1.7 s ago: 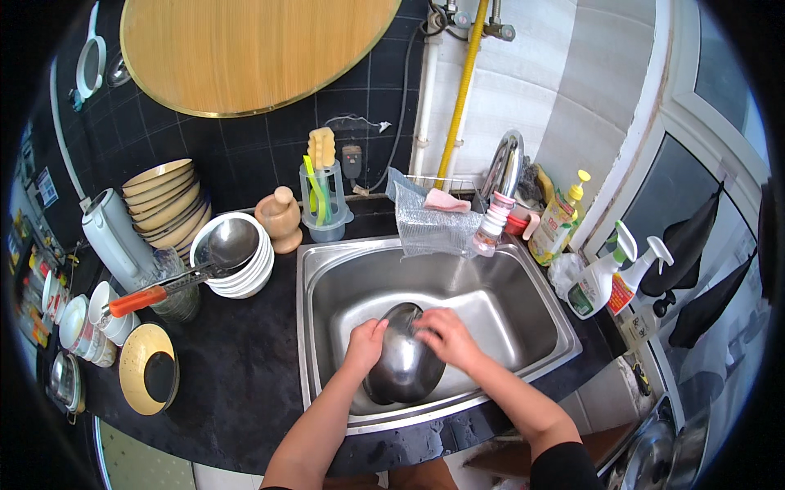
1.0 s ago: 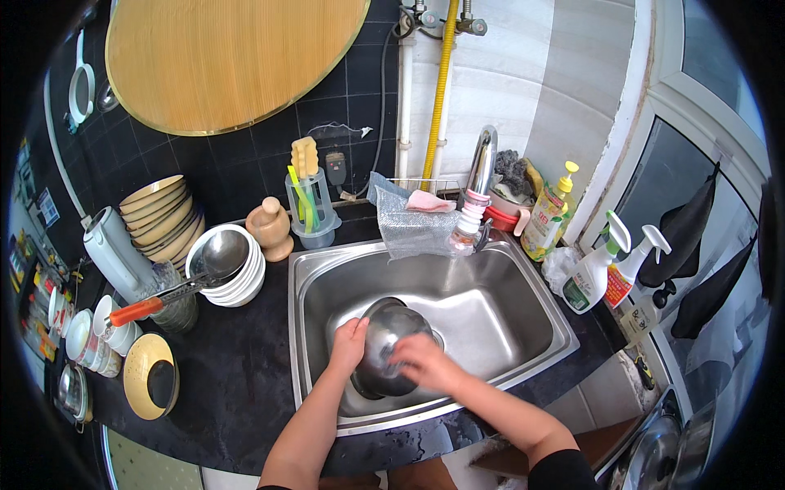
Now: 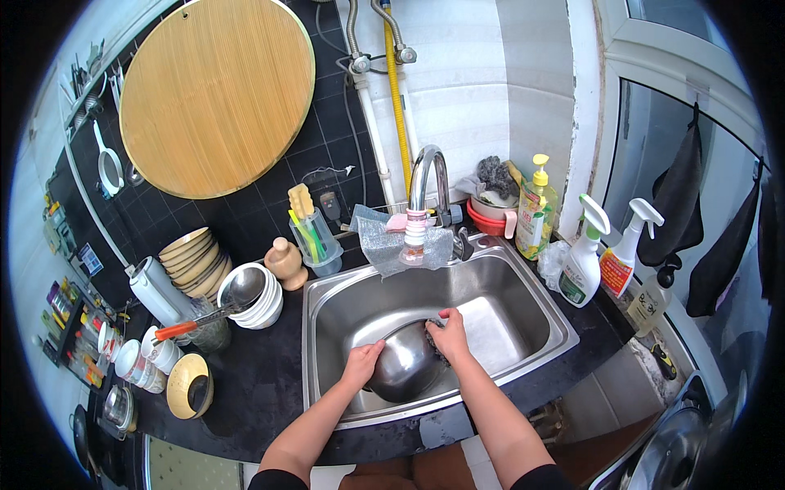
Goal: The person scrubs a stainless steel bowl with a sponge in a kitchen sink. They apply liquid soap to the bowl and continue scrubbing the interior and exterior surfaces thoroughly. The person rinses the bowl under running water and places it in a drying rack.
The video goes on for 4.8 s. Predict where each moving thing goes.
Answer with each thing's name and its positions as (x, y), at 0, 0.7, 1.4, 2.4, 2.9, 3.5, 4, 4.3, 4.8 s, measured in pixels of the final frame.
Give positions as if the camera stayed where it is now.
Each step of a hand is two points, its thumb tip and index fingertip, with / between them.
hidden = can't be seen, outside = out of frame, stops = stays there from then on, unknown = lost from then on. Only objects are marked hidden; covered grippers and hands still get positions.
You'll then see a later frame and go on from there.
gray steel wool scrubber: (435, 323) (426, 328) (397, 327) (412, 329) (403, 335) (393, 343) (378, 385) (382, 379) (388, 368)
left hand: (380, 342)/(382, 356) (378, 344)/(380, 359) (364, 334)/(376, 355) (367, 333)/(379, 352) (369, 334)/(379, 356) (375, 336)/(382, 355) (378, 338)/(384, 355) stops
right hand: (431, 321)/(443, 315) (419, 329)/(426, 326) (389, 334)/(392, 330) (404, 335)/(408, 324) (386, 367)/(377, 361) (399, 350)/(390, 344) (389, 376)/(378, 371) (393, 374)/(381, 370) (402, 360)/(391, 353)

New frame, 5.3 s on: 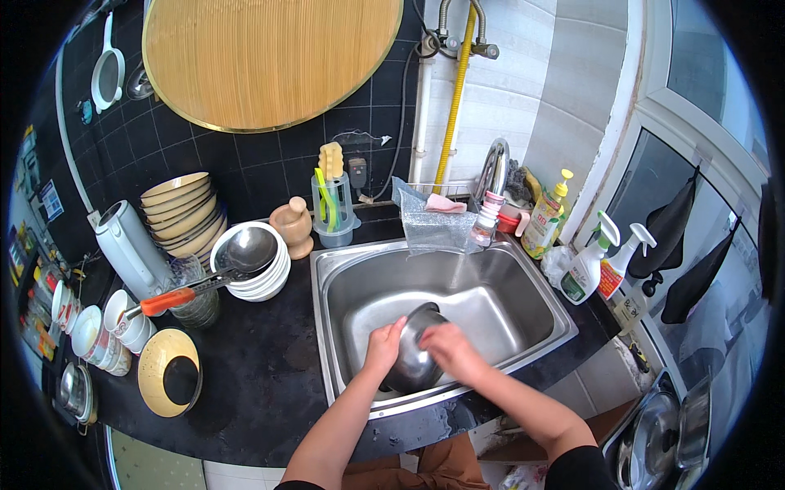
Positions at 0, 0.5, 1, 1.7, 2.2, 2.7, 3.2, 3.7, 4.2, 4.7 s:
stainless steel bowl: (415, 352) (414, 341) (419, 350) (420, 346) (414, 357) (417, 352) (414, 360) (420, 344) (418, 333) (413, 326)
gray steel wool scrubber: (421, 338) (427, 320) (433, 304) (441, 308) (404, 312) (415, 301) (392, 320) (442, 300) (465, 315) (457, 291)
left hand: (402, 318)/(400, 337) (396, 315)/(394, 335) (398, 314)/(401, 333) (388, 316)/(391, 333) (387, 316)/(386, 336) (394, 321)/(392, 337) (393, 321)/(390, 337) (403, 324)/(403, 337) (371, 309)/(382, 318) (353, 307)/(368, 316)
right hand: (429, 355)/(423, 350) (422, 354)/(418, 351) (427, 309)/(428, 303) (438, 308)/(445, 312) (406, 315)/(408, 309) (414, 305)/(417, 303) (403, 310)/(406, 309) (439, 303)/(441, 295) (460, 298)/(456, 293) (459, 292)/(453, 287)

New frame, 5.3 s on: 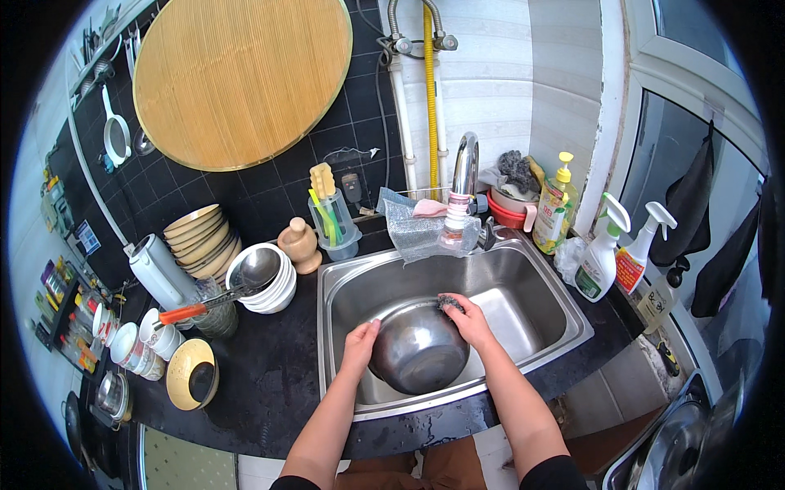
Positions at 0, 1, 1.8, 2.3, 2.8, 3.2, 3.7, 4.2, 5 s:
stainless steel bowl: (418, 348) (419, 361) (404, 328) (411, 321) (420, 347) (417, 352) (414, 355) (412, 357) (416, 349)
gray steel wool scrubber: (449, 303) (419, 323) (464, 331) (471, 327) (452, 305) (446, 308) (401, 308) (392, 317) hidden
left hand: (376, 322)/(384, 328) (398, 328)/(399, 342) (344, 318)/(364, 321) (345, 314)/(369, 316) (372, 315)/(381, 326) (380, 317)/(387, 332) (382, 318)/(387, 333) (386, 320)/(388, 335) (405, 329)/(399, 338)
right hand: (445, 306)/(442, 297) (424, 320)/(427, 312) (455, 303)/(456, 304) (463, 296)/(463, 295) (448, 304)/(449, 299) (439, 312)/(442, 304) (403, 308)/(404, 306) (400, 310)/(400, 310) (435, 311)/(426, 309)

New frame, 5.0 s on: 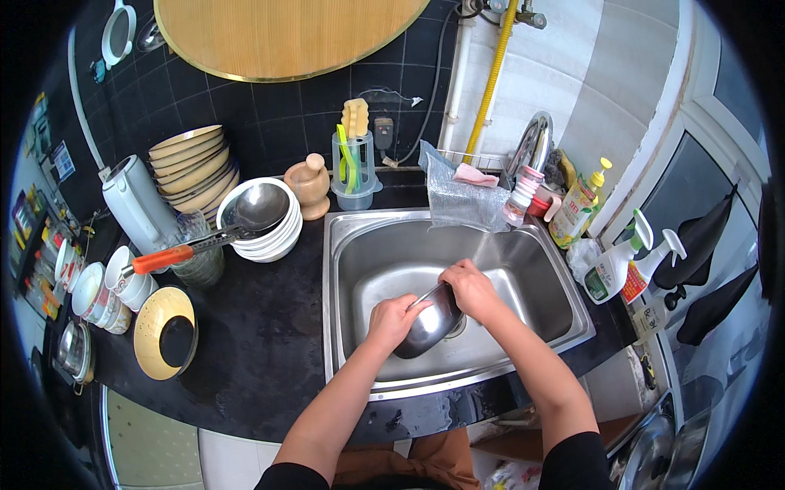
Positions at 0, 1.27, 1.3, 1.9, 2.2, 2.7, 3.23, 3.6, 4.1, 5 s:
stainless steel bowl: (428, 322) (398, 271) (399, 270) (390, 280) (392, 276) (389, 267) (385, 267) (385, 261) stops
gray steel wool scrubber: hidden (451, 300) (452, 301) (457, 279) (455, 287) (424, 318) (401, 327) (389, 328) (408, 324) (414, 323)
left hand: (421, 299)/(411, 308) (345, 285)/(364, 284) (343, 284)/(364, 283) (336, 282)/(360, 278) (336, 281)/(361, 277) (330, 278)/(356, 272) (329, 279)/(352, 273) (325, 278)/(350, 267) stops
right hand: (453, 284)/(444, 280) (445, 300)/(434, 299) (446, 299)/(434, 299) (462, 299)/(461, 280) (450, 300)/(456, 284) (435, 327)/(426, 316) (417, 331)/(409, 325) (403, 332)/(397, 324) (413, 331)/(405, 319) (419, 332)/(410, 315)

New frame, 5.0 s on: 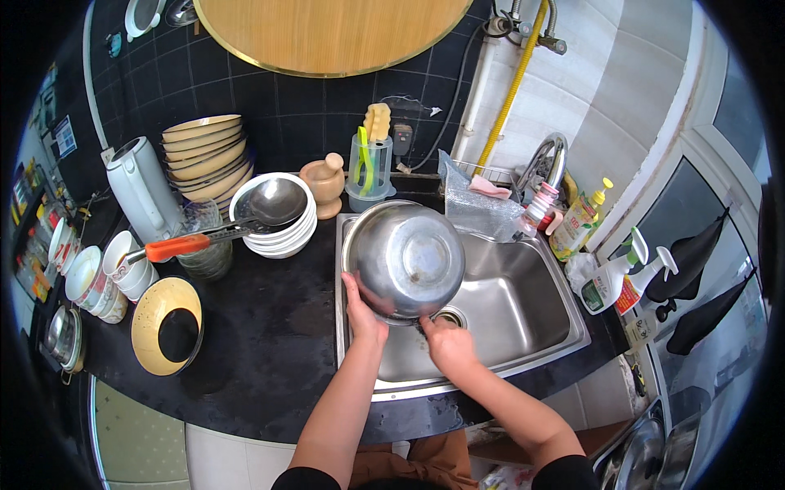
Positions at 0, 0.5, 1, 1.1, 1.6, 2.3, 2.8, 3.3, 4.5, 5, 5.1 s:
gray steel wool scrubber: (424, 326) (408, 332) (425, 329) (414, 330) (440, 319) (459, 320) (450, 336) (441, 339) (439, 314) (430, 309) (437, 309)
left hand: (341, 275)/(362, 268) (341, 276)/(362, 267) (343, 274)/(363, 268) (340, 276)/(361, 268) (342, 275)/(362, 269) (343, 276)/(363, 267) (349, 273)/(369, 270) (416, 314)/(413, 291) (409, 306)/(405, 284) (401, 299)/(395, 278) (400, 299)/(394, 280)
right hand: (429, 335)/(421, 318) (414, 336)/(407, 323) (436, 335)/(424, 322) (432, 338)/(421, 324) (449, 323)/(439, 309) (458, 301)/(459, 301) (447, 307)/(439, 311) (439, 313)/(430, 320) (439, 317)/(437, 309) (436, 314)/(435, 305) (442, 312)/(440, 304)

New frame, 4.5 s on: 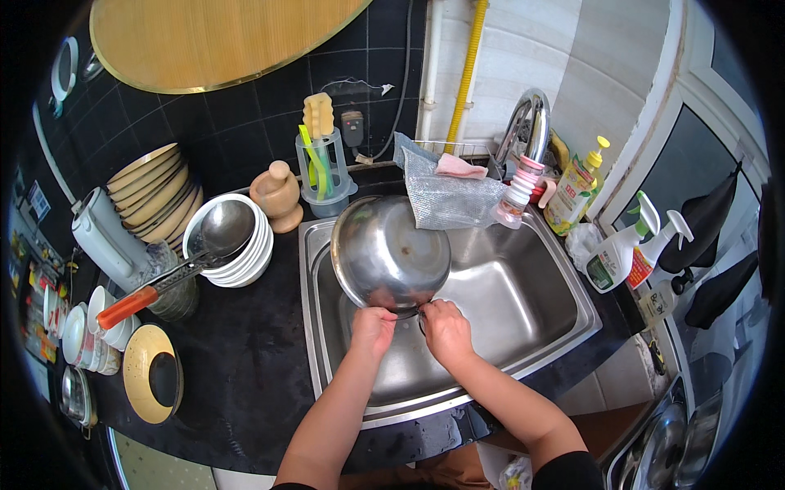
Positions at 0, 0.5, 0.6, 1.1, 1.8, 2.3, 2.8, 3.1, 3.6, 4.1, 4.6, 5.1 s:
stainless steel bowl: (390, 254) (382, 253) (385, 256) (381, 256) (375, 248) (371, 252) (371, 252) (371, 238) (355, 251) (347, 274) (366, 262) (397, 308)
gray steel wool scrubber: (423, 318) (412, 315) (421, 314) (421, 314) (416, 314) (410, 315) (404, 316) (416, 310) (426, 309) (424, 326) (458, 283) (427, 255)
left hand: (389, 313)/(382, 288) (381, 306)/(372, 282) (380, 306)/(371, 284) (382, 307)/(379, 292) (379, 310)/(373, 290) (379, 314)/(370, 293) (378, 312)/(368, 293) (383, 309)/(373, 284) (378, 306)/(367, 284) (382, 333)/(373, 308) (345, 341)/(342, 308) (353, 295)/(342, 276)
right hand: (424, 322)/(420, 313) (420, 319)/(416, 310) (426, 315)/(423, 307) (420, 317)/(416, 309) (419, 318)/(409, 306) (420, 315)/(412, 304) (420, 319)/(412, 314) (431, 309)/(424, 303) (430, 288)/(427, 284) (417, 299)/(412, 292) (452, 271)/(440, 252) (428, 271)/(416, 257)

